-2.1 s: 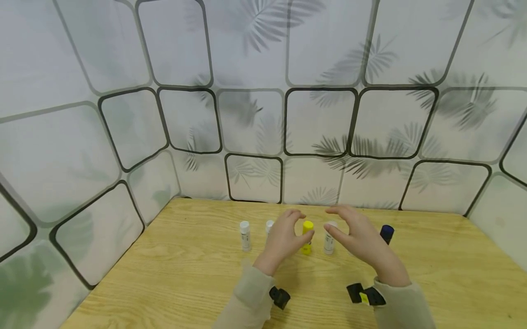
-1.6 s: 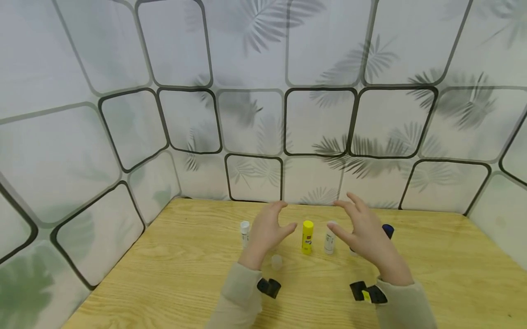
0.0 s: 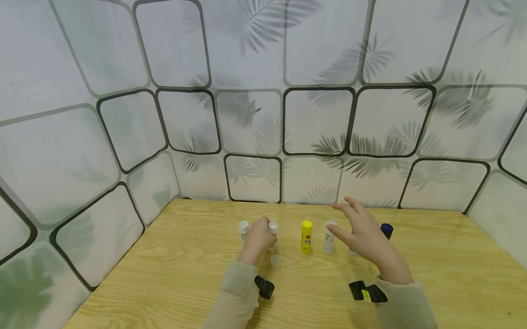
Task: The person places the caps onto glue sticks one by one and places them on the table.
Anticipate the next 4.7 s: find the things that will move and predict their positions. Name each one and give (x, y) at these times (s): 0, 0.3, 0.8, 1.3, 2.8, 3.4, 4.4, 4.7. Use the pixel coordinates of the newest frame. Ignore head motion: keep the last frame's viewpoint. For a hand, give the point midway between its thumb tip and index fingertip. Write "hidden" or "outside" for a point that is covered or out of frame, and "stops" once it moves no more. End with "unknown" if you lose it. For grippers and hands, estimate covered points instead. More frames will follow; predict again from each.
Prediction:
white glue stick: (273, 235) (273, 236) (276, 228) (281, 217) (276, 204) stops
left hand: (274, 233) (276, 234) (278, 228) (284, 217) (282, 202) (276, 204) stops

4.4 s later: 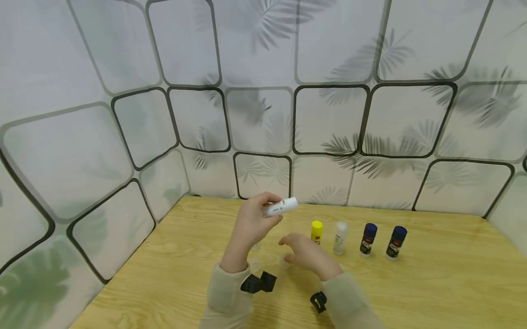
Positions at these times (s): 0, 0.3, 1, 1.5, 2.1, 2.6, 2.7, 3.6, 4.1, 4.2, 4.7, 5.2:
white glue stick: (281, 207) (281, 208) (283, 208) (282, 208) (286, 209) (291, 211) (293, 212) (302, 219) (306, 220) (307, 220) (311, 220) (311, 222)
translucent glue stick cap: (284, 261) (284, 261) (287, 262) (291, 255) (311, 228) (333, 215) (332, 213) (324, 216) stops
left hand: (282, 208) (282, 209) (285, 209) (284, 208) (288, 210) (293, 213) (294, 214) (304, 221) (307, 223) (308, 223) (312, 222) (316, 223)
right hand: (282, 251) (283, 259) (287, 264) (288, 254) (311, 228) (334, 216) (334, 216) (327, 218) (325, 219) (325, 219) (328, 218) (325, 214)

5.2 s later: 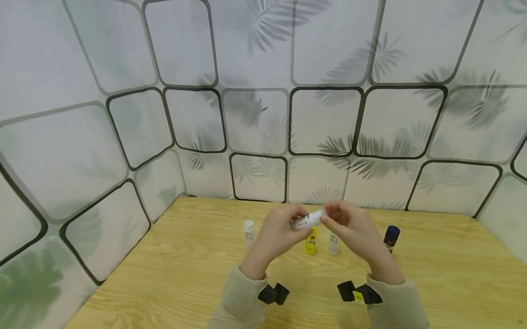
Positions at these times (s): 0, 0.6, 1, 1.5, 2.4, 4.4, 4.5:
white glue stick: (306, 221) (308, 225) (303, 222) (290, 217) (285, 236) stops
translucent glue stick cap: (319, 217) (317, 218) (309, 217) (293, 208) (285, 225) stops
left hand: (311, 223) (312, 227) (307, 223) (293, 217) (287, 232) (259, 212) (258, 213)

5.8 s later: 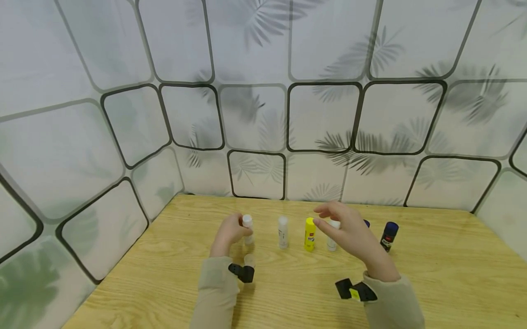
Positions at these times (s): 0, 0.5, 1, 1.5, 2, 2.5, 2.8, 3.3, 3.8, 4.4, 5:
white glue stick: (248, 229) (252, 216) (242, 219) (234, 219) (233, 219) (234, 219) (236, 219) (240, 221) (244, 222) (257, 225) (263, 227)
translucent glue stick cap: (249, 260) (249, 260) (249, 260) (249, 260) (249, 260) (249, 260) (248, 268) (251, 267) (266, 241) (279, 223) (285, 220)
left hand: (250, 228) (254, 215) (247, 219) (240, 218) (238, 217) (239, 218) (240, 218) (244, 221) (249, 221) (260, 226) (267, 229)
right hand: (312, 216) (312, 217) (298, 224) (263, 234) (244, 252) (242, 266) (244, 270) (251, 271) (264, 242) (276, 224) (283, 221)

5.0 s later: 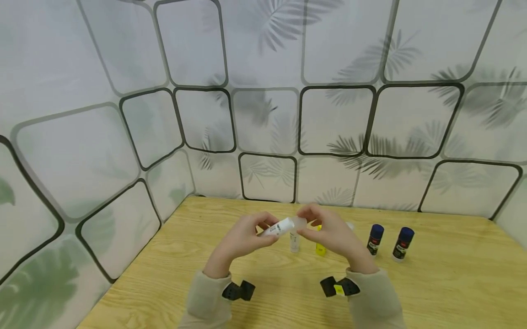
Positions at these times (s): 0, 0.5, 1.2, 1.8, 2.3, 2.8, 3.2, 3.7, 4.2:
white glue stick: (277, 229) (281, 228) (281, 227) (284, 227) (286, 227) (289, 230) (288, 230) (271, 225) (270, 232)
translucent glue stick cap: (299, 223) (301, 222) (299, 222) (299, 223) (299, 223) (296, 220) (294, 221) (271, 215) (269, 221)
left hand: (280, 232) (283, 230) (285, 228) (288, 230) (290, 230) (292, 233) (291, 232) (274, 226) (270, 231)
right hand: (296, 224) (301, 221) (302, 221) (302, 222) (302, 220) (296, 220) (295, 220) (310, 221) (333, 225)

